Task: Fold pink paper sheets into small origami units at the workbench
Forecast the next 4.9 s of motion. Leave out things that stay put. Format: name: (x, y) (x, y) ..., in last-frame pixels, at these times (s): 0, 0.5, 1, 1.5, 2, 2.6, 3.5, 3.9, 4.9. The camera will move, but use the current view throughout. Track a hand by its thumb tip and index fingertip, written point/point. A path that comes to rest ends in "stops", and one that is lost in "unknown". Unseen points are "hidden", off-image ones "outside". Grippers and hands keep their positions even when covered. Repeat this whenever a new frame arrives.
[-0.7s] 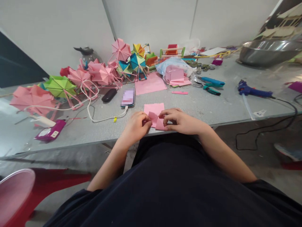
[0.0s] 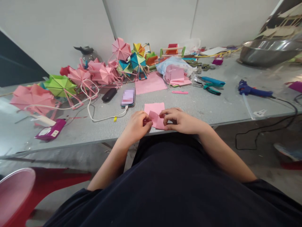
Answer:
folded pink origami paper: (155, 115) (155, 115) (155, 115) (155, 115) (154, 115) (154, 119) (152, 98) (155, 99) (157, 99)
left hand: (151, 123)/(149, 125) (144, 122)/(151, 125) (157, 130)/(157, 129) (157, 126)/(154, 130) (156, 127)/(153, 123) (155, 131)/(156, 130) (154, 86)/(154, 88) (156, 87)/(156, 93) (159, 85)/(158, 96)
right hand: (163, 129)/(165, 130) (163, 129)/(165, 129) (163, 130)/(166, 129) (161, 127)/(165, 126) (156, 116)/(159, 117) (163, 133)/(164, 135) (157, 84)/(159, 87) (158, 81)/(159, 85) (163, 79)/(163, 82)

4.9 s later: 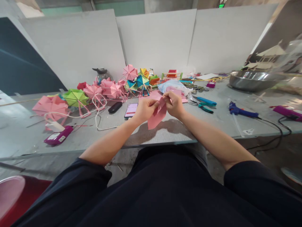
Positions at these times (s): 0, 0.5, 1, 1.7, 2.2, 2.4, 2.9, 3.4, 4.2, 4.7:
folded pink origami paper: (157, 113) (159, 114) (159, 112) (161, 114) (162, 115) (161, 114) (158, 114) (158, 113) (160, 111) (160, 107)
left hand: (159, 102)/(158, 111) (161, 103)/(157, 113) (160, 101)/(154, 111) (160, 100)/(154, 111) (159, 103)/(151, 110) (157, 103)/(151, 109) (155, 103)/(151, 110) (159, 105)/(154, 107) (157, 108)/(156, 107) (160, 107)/(159, 106)
right hand: (163, 97)/(162, 100) (164, 97)/(163, 100) (164, 95)/(163, 97) (165, 92)/(167, 97) (162, 95)/(163, 101) (158, 96)/(162, 101) (156, 101)/(157, 103) (157, 101)/(157, 103) (158, 99)/(161, 100) (160, 94)/(165, 98)

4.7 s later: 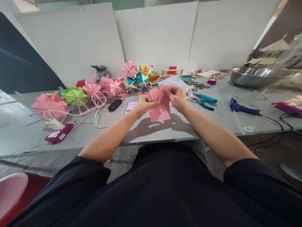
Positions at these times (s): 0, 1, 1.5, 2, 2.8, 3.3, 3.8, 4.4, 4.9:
folded pink origami paper: (159, 105) (161, 105) (166, 107) (172, 106) (158, 96) (157, 95) (152, 106) (151, 122) (152, 122)
right hand: (160, 91)/(164, 95) (162, 90)/(166, 94) (165, 89)/(170, 92) (157, 99)/(159, 105) (166, 99)/(168, 86) (164, 98)/(168, 87) (158, 107)/(165, 107) (155, 127)/(161, 126) (159, 124)/(165, 122)

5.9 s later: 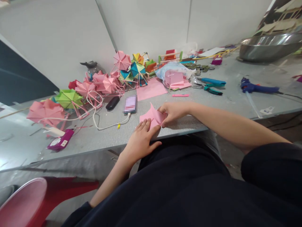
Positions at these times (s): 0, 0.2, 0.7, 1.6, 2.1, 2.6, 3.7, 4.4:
left hand: (160, 142)/(159, 126) (160, 143)/(160, 127) (159, 143)/(160, 126) (160, 144)/(163, 124) (164, 146)/(161, 124) (164, 148)/(163, 125) (153, 127)/(149, 118) (146, 125)/(148, 121)

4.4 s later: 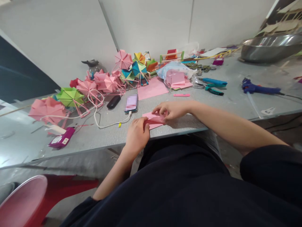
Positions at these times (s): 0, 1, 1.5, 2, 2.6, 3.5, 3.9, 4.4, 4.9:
folded pink origami paper: (153, 120) (153, 119) (152, 119) (152, 118) (151, 119) (155, 119) (156, 118) (156, 128) (159, 126)
left hand: (147, 124)/(149, 120) (157, 130)/(158, 119) (167, 141)/(169, 128) (163, 137)/(161, 124) (166, 141)/(166, 127) (155, 139)/(152, 122) (157, 139)/(153, 122) (154, 137)/(155, 133) (149, 135)/(154, 132)
right hand: (163, 123)/(168, 122) (164, 124)/(163, 119) (164, 123)/(165, 119) (162, 123)/(164, 119) (162, 122)/(163, 120) (154, 116)/(157, 113) (150, 112)/(157, 110) (160, 132)/(157, 125) (173, 135)/(178, 125)

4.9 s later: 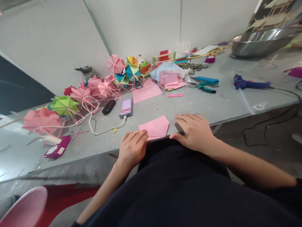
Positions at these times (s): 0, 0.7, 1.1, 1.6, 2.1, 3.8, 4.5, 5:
folded pink origami paper: (154, 129) (161, 105) (151, 126) (152, 126) (151, 126) (148, 128) stops
left hand: (144, 138)/(149, 135) (173, 144)/(171, 124) (139, 136)/(135, 130) (144, 142)/(146, 131) (153, 139)/(155, 135) unknown
right hand: (168, 137)/(173, 126) (163, 125)/(165, 119) (166, 127)/(162, 131) (159, 133)/(164, 131) (160, 132)/(160, 131) (158, 141)/(162, 134) stops

